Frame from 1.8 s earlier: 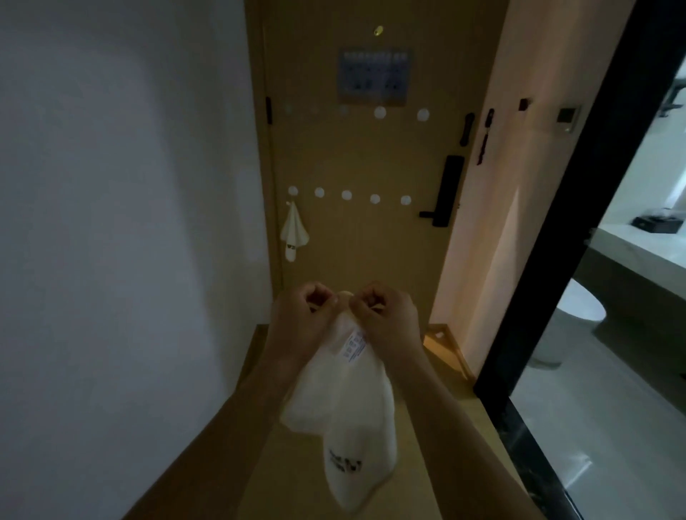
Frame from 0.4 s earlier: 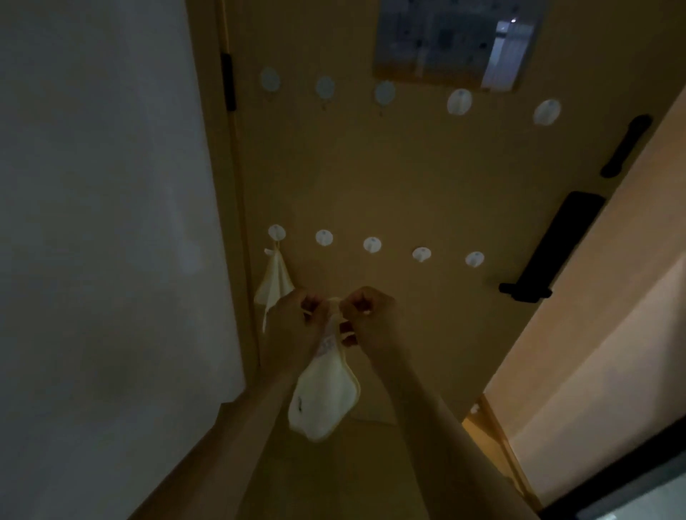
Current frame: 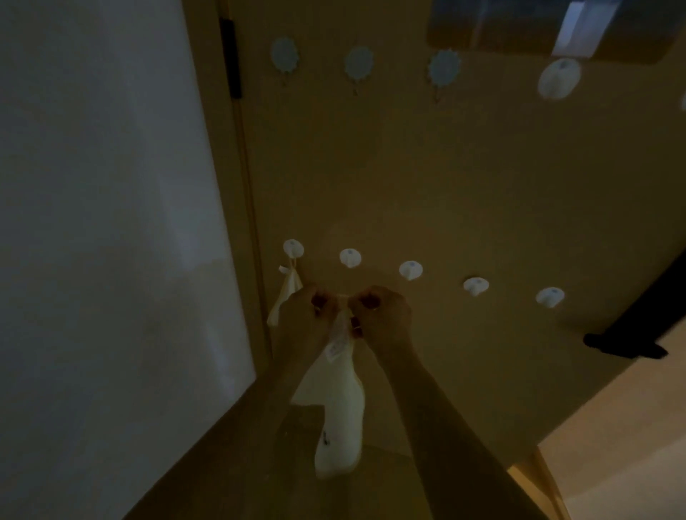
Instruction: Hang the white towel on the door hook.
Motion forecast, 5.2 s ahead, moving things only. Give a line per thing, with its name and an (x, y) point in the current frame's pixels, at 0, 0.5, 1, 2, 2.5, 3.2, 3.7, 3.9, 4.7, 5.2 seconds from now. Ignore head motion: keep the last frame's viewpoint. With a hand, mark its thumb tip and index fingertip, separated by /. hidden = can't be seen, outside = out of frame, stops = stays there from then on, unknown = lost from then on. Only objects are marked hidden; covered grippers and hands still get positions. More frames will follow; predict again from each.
white towel with yellow trim: (337, 397) (352, 306) (346, 317) (342, 299) (342, 299) hidden hidden hidden hidden hidden
left hand: (335, 295)/(335, 302) (342, 259)/(345, 267) (343, 269)/(343, 275) (269, 279)/(260, 255) (200, 327)/(164, 308) unknown
right hand: (355, 305)/(351, 309) (360, 261)/(357, 271) (361, 279)/(356, 285) (291, 280)/(291, 263) (217, 321)/(216, 289) outside unknown

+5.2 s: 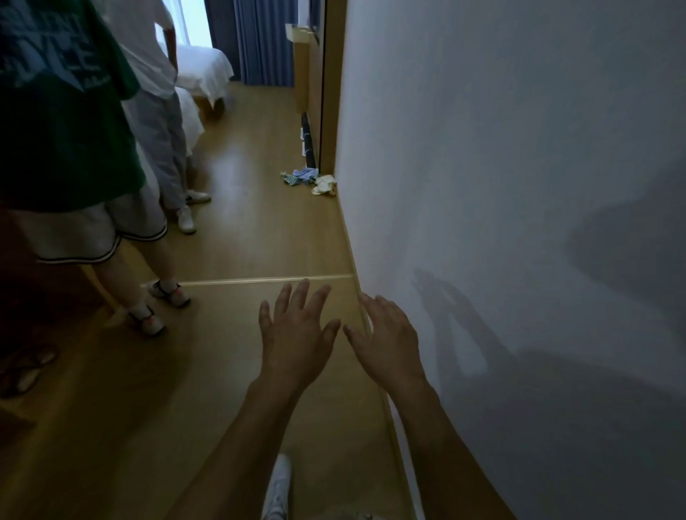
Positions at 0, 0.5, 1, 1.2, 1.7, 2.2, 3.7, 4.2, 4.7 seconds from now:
left hand: (337, 314)/(324, 278) (310, 205)/(305, 184) (299, 155)/(294, 141) (303, 132)/(296, 120) (299, 114)/(294, 106) (283, 94)/(281, 87) (298, 110)/(300, 109) (306, 145)/(309, 144) (313, 174)/(317, 173)
right hand: (344, 321)/(362, 290) (317, 210)/(334, 196) (305, 157)/(315, 149) (308, 135)/(315, 129) (305, 118)/(312, 112) (289, 98)/(297, 94) (308, 108)/(314, 111) (314, 142)/(320, 145) (318, 170)/(322, 173)

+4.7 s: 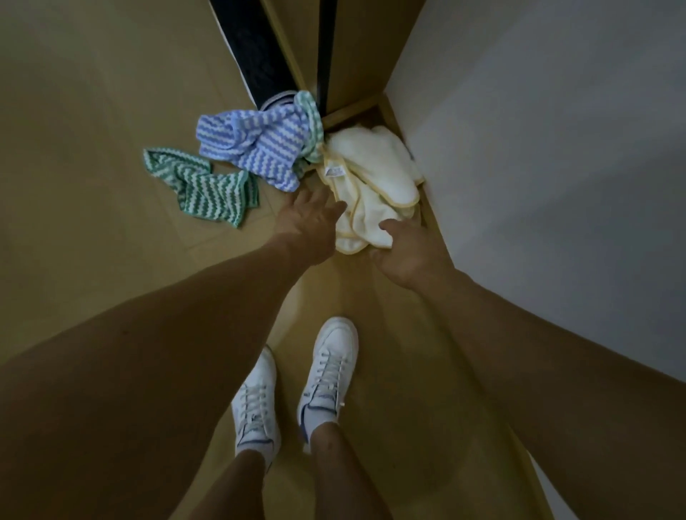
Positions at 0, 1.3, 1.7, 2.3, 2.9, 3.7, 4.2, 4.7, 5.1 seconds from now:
left hand: (333, 231)/(342, 196) (537, 59)/(561, 47) unknown
right hand: (371, 248)/(383, 228) (495, 80)/(499, 86) unknown

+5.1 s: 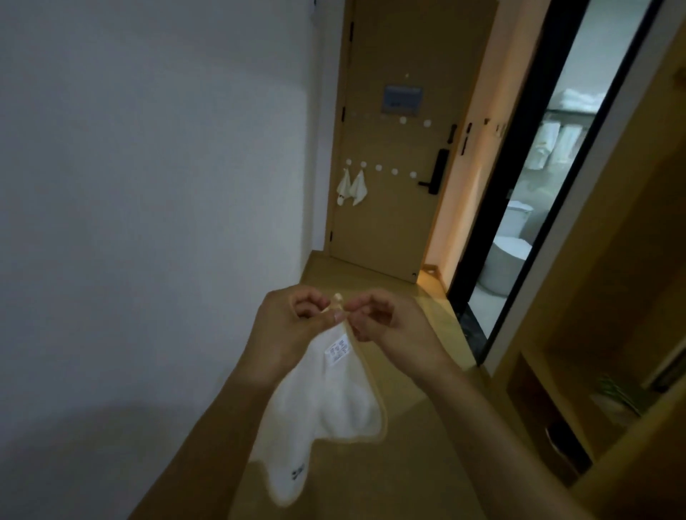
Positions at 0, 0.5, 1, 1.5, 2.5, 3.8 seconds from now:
white towel with yellow trim: (318, 399) (332, 267) (368, 215) (371, 205) (367, 174) (373, 168)
left hand: (344, 313)/(332, 313) (349, 240)/(347, 240) (372, 181)/(369, 184) (373, 180)/(372, 181) (372, 159)/(371, 161) (374, 160)/(374, 161)
right hand: (355, 318)/(347, 310) (349, 229)/(348, 231) (372, 186)/(371, 188) (378, 180)/(377, 182) (373, 158)/(372, 162) (378, 161)/(376, 163)

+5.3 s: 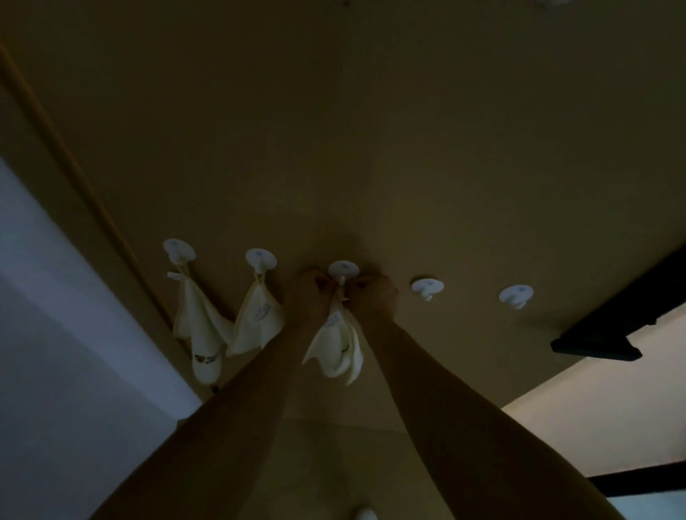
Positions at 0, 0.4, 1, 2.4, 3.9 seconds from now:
white towel with yellow trim: (336, 343) (335, 332) (333, 318) (331, 303) (331, 303)
left hand: (331, 282)/(330, 285) (330, 273)/(329, 274) (325, 259)/(323, 260) (319, 277)/(317, 255) outside

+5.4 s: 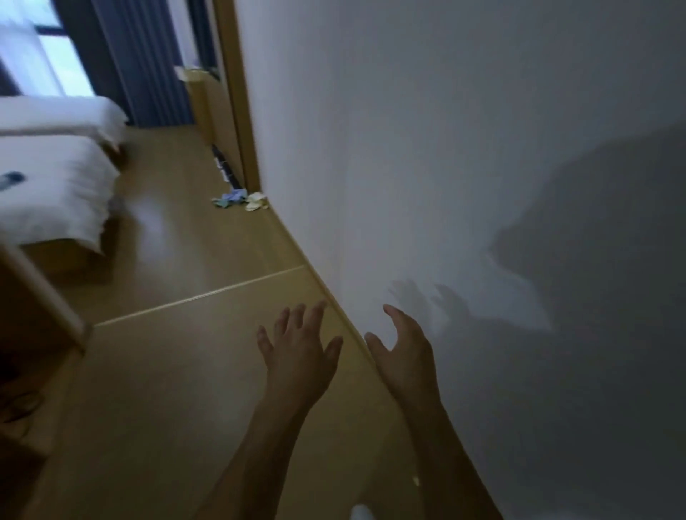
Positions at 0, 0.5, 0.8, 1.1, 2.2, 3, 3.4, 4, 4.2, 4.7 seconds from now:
left hand: (338, 330)/(320, 294) (313, 231)/(290, 208) (285, 211)/(264, 194) (251, 182)/(235, 166) (210, 125)/(198, 116) (211, 121)/(205, 117) (196, 122)/(191, 117) (195, 124)/(191, 122) (199, 126)/(195, 126) (203, 132)/(201, 131)
right hand: (367, 329)/(385, 302) (327, 230)/(336, 212) (295, 205)/(301, 189) (261, 180)/(269, 167) (212, 126)/(215, 117) (217, 126)/(223, 122) (206, 125)/(211, 122) (206, 124)/(208, 125) (210, 126)/(213, 127) (213, 130)/(217, 132)

